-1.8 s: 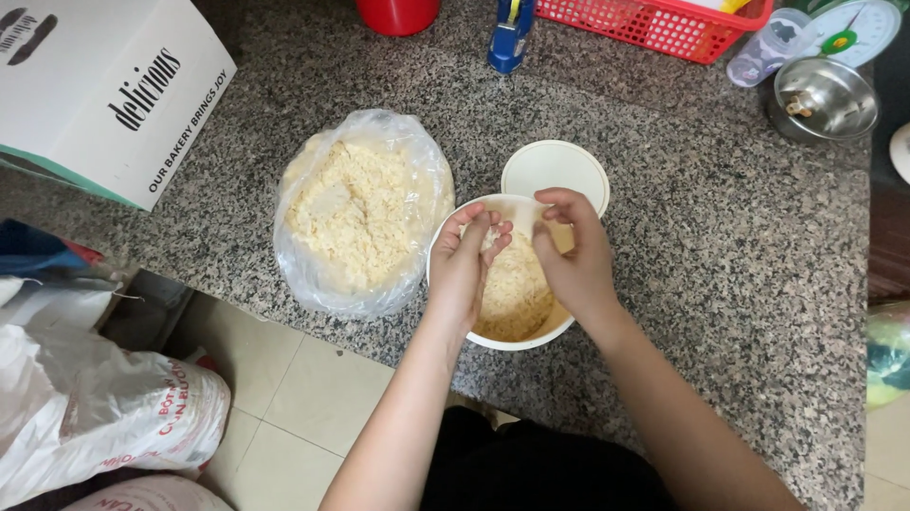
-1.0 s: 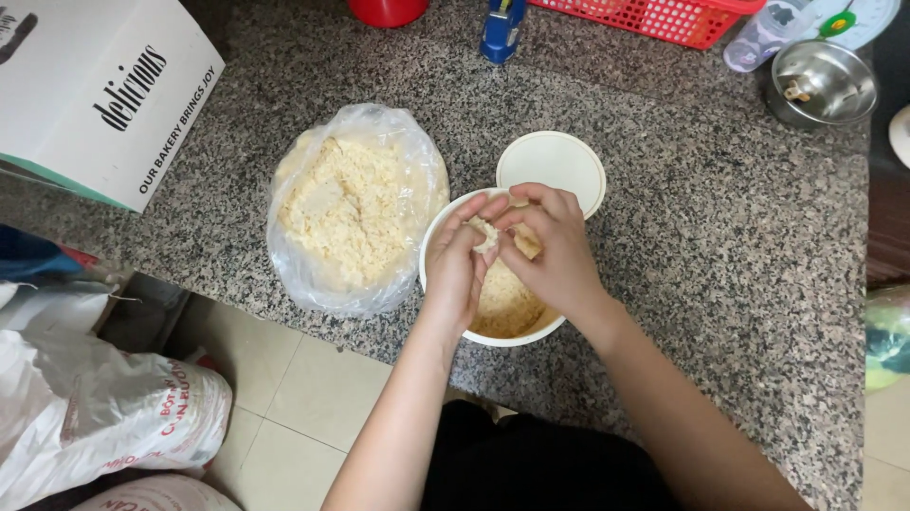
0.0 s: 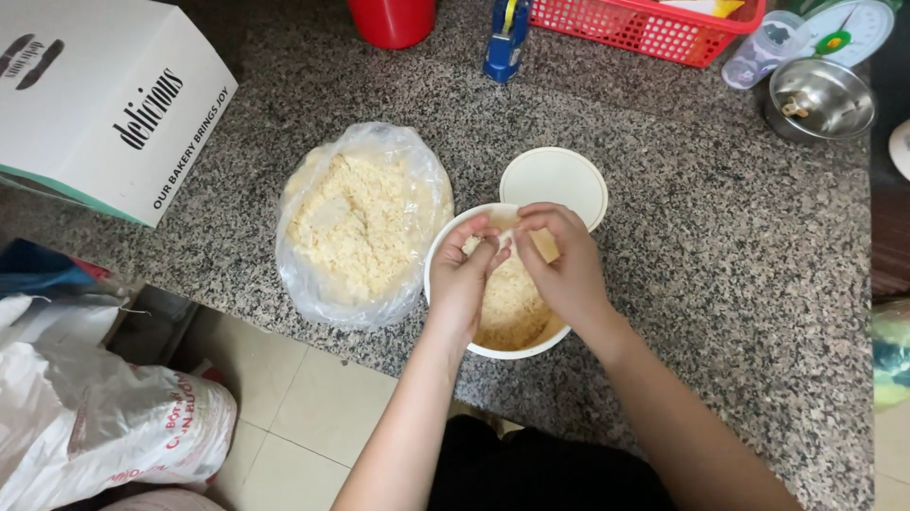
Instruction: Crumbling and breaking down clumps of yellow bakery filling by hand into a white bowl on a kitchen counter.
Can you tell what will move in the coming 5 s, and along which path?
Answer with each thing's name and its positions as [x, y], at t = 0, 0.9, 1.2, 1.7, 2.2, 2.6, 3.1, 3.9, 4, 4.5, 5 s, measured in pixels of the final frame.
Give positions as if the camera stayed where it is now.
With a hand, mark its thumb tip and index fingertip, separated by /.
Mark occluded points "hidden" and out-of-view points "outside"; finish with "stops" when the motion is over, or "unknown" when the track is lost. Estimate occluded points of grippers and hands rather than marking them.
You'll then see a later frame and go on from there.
left hand: [493, 240]/[484, 217] [496, 236]/[487, 218] [500, 242]/[490, 221] [495, 239]/[486, 221] [475, 232]/[478, 215] [499, 240]/[484, 215] [495, 239]/[483, 216] [499, 241]/[484, 217] [497, 241]/[482, 216] [487, 233]/[485, 217] [488, 248]/[484, 209]
right hand: [517, 234]/[516, 230] [521, 226]/[518, 226] [530, 220]/[522, 215] [525, 225]/[523, 221] [504, 253]/[497, 236] [521, 227]/[515, 223] [533, 222]/[521, 213] [525, 234]/[524, 230] [531, 230]/[528, 228] [527, 234]/[521, 223] [505, 257]/[503, 244]

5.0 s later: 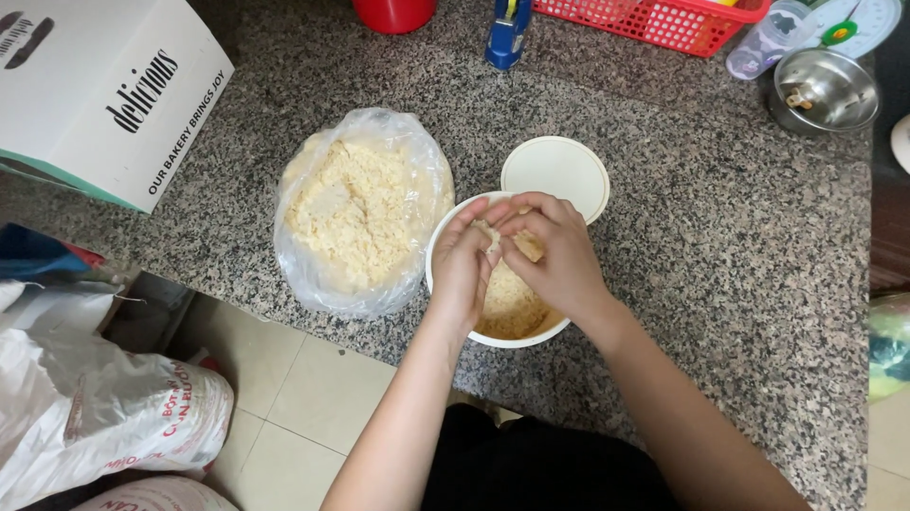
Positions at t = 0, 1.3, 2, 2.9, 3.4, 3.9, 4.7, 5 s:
clump of pale yellow filling: [488, 236] [498, 253] [494, 251] [482, 241] [480, 242] [476, 241] [486, 248] [493, 246]
left hand: [488, 237]/[484, 197] [509, 239]/[505, 217] [502, 226]/[508, 219] [506, 235]/[505, 228] [505, 231]/[506, 228] [492, 228]/[497, 225] [474, 229]/[473, 208] [480, 230]/[471, 207]
right hand: [506, 246]/[503, 233] [530, 210]/[526, 208] [530, 212]/[521, 208] [513, 225]/[512, 220] [519, 223]/[516, 223] [540, 214]/[536, 215] [522, 233]/[511, 222] [506, 243]/[507, 230]

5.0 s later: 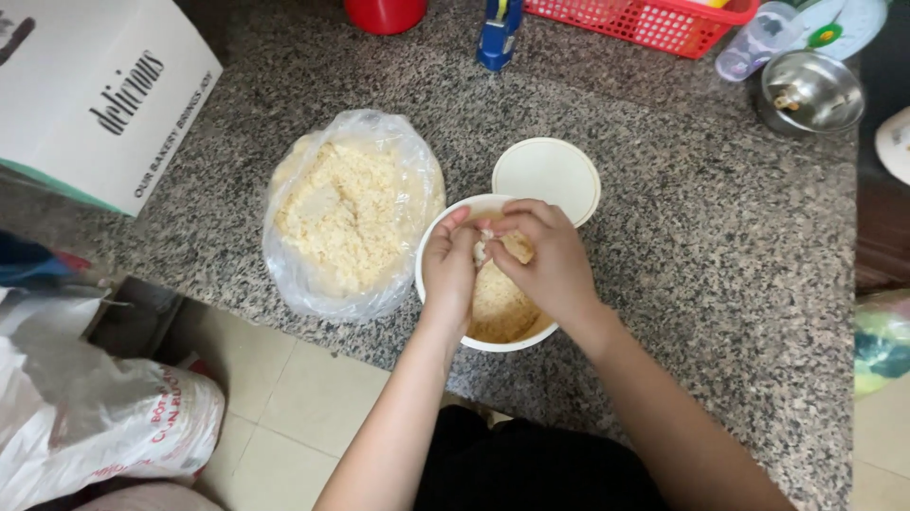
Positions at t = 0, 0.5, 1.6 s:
left hand: [470, 232]/[461, 210] [488, 234]/[471, 211] [486, 241]/[478, 218]
right hand: [495, 246]/[496, 232] [507, 232]/[502, 223] [516, 229]/[508, 221]

